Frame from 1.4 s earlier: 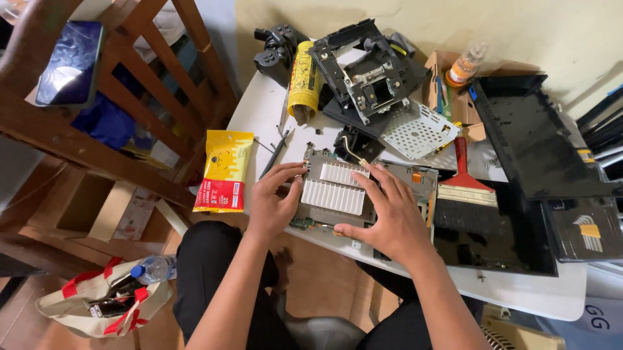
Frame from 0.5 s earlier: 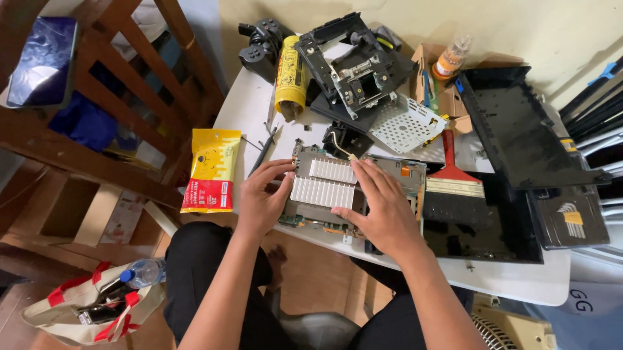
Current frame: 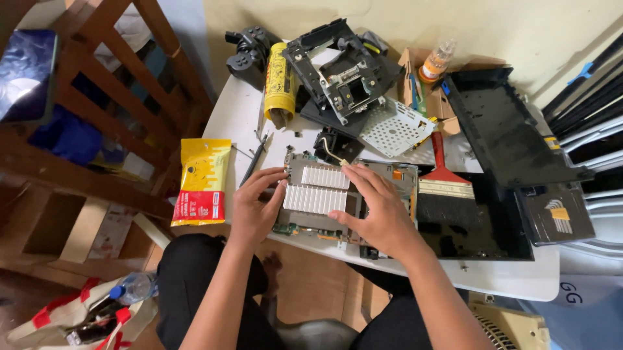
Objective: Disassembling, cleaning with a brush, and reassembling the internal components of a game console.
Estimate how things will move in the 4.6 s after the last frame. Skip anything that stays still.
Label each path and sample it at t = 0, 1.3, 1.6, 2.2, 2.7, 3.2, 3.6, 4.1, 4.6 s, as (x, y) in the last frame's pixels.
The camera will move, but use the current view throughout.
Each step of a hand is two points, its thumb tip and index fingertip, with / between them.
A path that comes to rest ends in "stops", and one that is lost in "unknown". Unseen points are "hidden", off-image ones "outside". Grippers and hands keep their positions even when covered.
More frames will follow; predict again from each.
silver metal optical laser assembly: (349, 90) (412, 92) (378, 153) (393, 185) (409, 187) (413, 185) (411, 202) (413, 207) (403, 208)
right hand: (329, 216)/(344, 170) (434, 117)/(421, 95) (382, 185)/(378, 156) (385, 200)/(393, 177) (408, 191)/(409, 176) (423, 185)/(417, 177) (425, 203)/(430, 197) (435, 207)/(431, 203) (423, 210)/(428, 197)

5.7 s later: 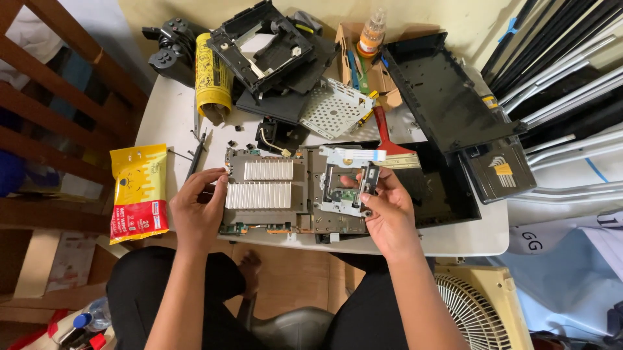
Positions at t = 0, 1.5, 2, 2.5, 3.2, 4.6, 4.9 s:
left hand: (221, 177)/(225, 175) (221, 176)/(226, 174) (221, 176)/(224, 176) (222, 176)/(225, 176) (221, 177)/(225, 176) (214, 134)/(208, 145) (265, 101)/(267, 80)
right hand: (363, 196)/(371, 174) (364, 188)/(369, 169) (379, 181)/(376, 171) (389, 175)/(380, 165) (384, 178)/(378, 169) (375, 180)/(374, 171) (375, 183)/(372, 173)

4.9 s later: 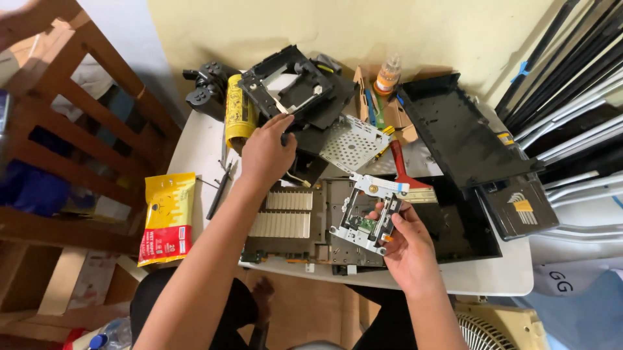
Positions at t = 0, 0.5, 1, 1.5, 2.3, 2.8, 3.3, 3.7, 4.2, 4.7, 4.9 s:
silver metal optical laser assembly: (369, 214) (369, 213) (372, 211) (376, 208) (375, 210) (381, 217) (396, 221) (394, 223) (391, 223) (370, 233) (336, 227)
black plastic disc drive frame: (286, 86) (287, 88) (299, 77) (273, 147) (296, 165) (275, 164) (308, 213) (307, 213) (323, 212) (308, 213) (308, 213)
left hand: (290, 136)/(293, 117) (293, 138)/(292, 114) (291, 117)/(290, 102) (242, 200)/(245, 184) (245, 206)/(258, 192) (253, 226)/(256, 204) (267, 256)/(269, 244) (265, 250)/(272, 241) (253, 236)/(275, 231) (262, 241)/(274, 225) (289, 232)/(288, 211)
right hand: (394, 215)/(391, 206) (392, 215)/(391, 207) (396, 215)/(394, 202) (401, 210)/(399, 205) (398, 211)/(394, 197) (406, 210)/(395, 200) (418, 208)/(401, 208) (411, 211)/(401, 203) (408, 213)/(400, 210) (389, 217)/(385, 202) (352, 206)/(351, 190)

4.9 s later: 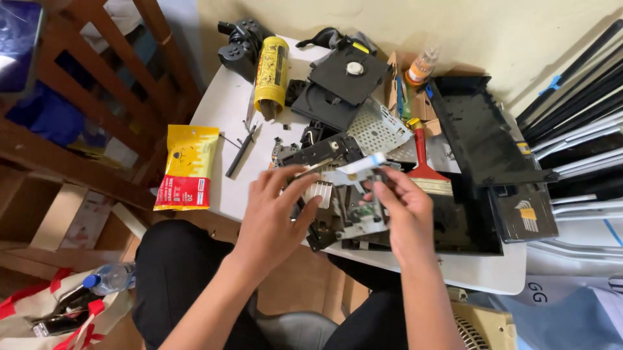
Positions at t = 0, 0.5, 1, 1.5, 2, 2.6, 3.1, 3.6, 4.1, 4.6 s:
silver metal optical laser assembly: (357, 202) (348, 195) (359, 192) (342, 198) (344, 232) (356, 235) (333, 198) stops
left hand: (316, 198)/(319, 177) (301, 218)/(295, 204) (330, 230)/(331, 213) (310, 197)/(308, 184) (315, 234)/(311, 220) (336, 253)/(333, 223) (337, 236)/(317, 220) (338, 241)/(331, 232) (333, 235)/(329, 198) (327, 221)/(320, 191)
right hand: (377, 184)/(377, 169) (364, 177)/(370, 162) (383, 196)/(382, 185) (382, 226)/(379, 214) (375, 235)/(377, 239) (406, 212)/(403, 222) (352, 231)/(357, 208) (365, 213)/(369, 190) (357, 213)/(359, 209) (362, 193)/(361, 184)

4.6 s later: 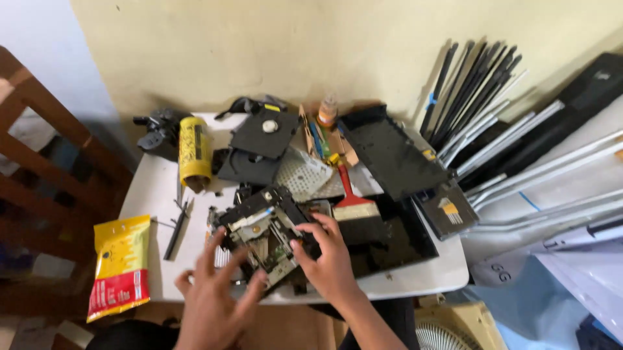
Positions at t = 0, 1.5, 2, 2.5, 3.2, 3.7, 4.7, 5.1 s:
black plastic disc drive frame: (267, 239) (277, 232) stops
left hand: (265, 277)/(254, 250) (249, 248)/(239, 220) (248, 249)/(241, 219) (247, 247)/(243, 218) (245, 237)/(242, 214) (246, 236)/(242, 215) (246, 239)/(235, 216) (251, 241)/(234, 210)
right hand: (293, 240)/(294, 231) (291, 248)/(307, 238) (295, 243)/(308, 236) (297, 240)/(310, 236) (294, 242)/(307, 236) (292, 255)/(318, 235) (307, 257)/(319, 232) (307, 257)/(310, 239)

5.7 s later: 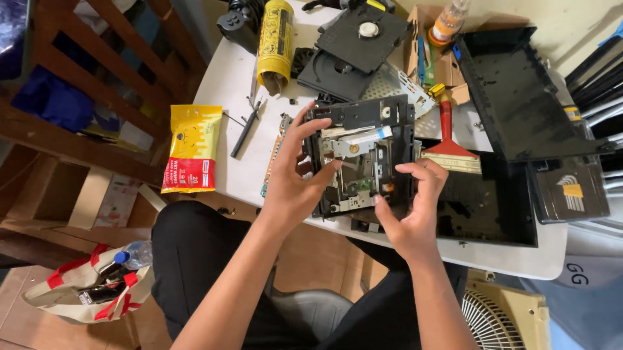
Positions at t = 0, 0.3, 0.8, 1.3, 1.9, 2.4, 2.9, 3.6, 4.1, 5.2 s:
silver metal optical laser assembly: (355, 171) (357, 171) (355, 172) (353, 171) (349, 169) (343, 165) (346, 169) stops
left hand: (333, 162)/(327, 120) (335, 161)/(328, 120) (333, 164)/(326, 121) (327, 165)/(317, 122) (331, 162)/(325, 123) (325, 147)/(329, 131) (326, 152)/(321, 132) (335, 158)/(303, 102) (327, 146)/(302, 102) (328, 158)/(296, 89)
right hand: (374, 196)/(399, 171) (371, 187)/(399, 168) (372, 189)/(395, 173) (373, 190)/(384, 188) (374, 193)/(382, 180) (366, 191)/(372, 176) (368, 193)/(416, 152) (364, 196)/(413, 154) (362, 203)/(414, 153) (348, 210)/(410, 154)

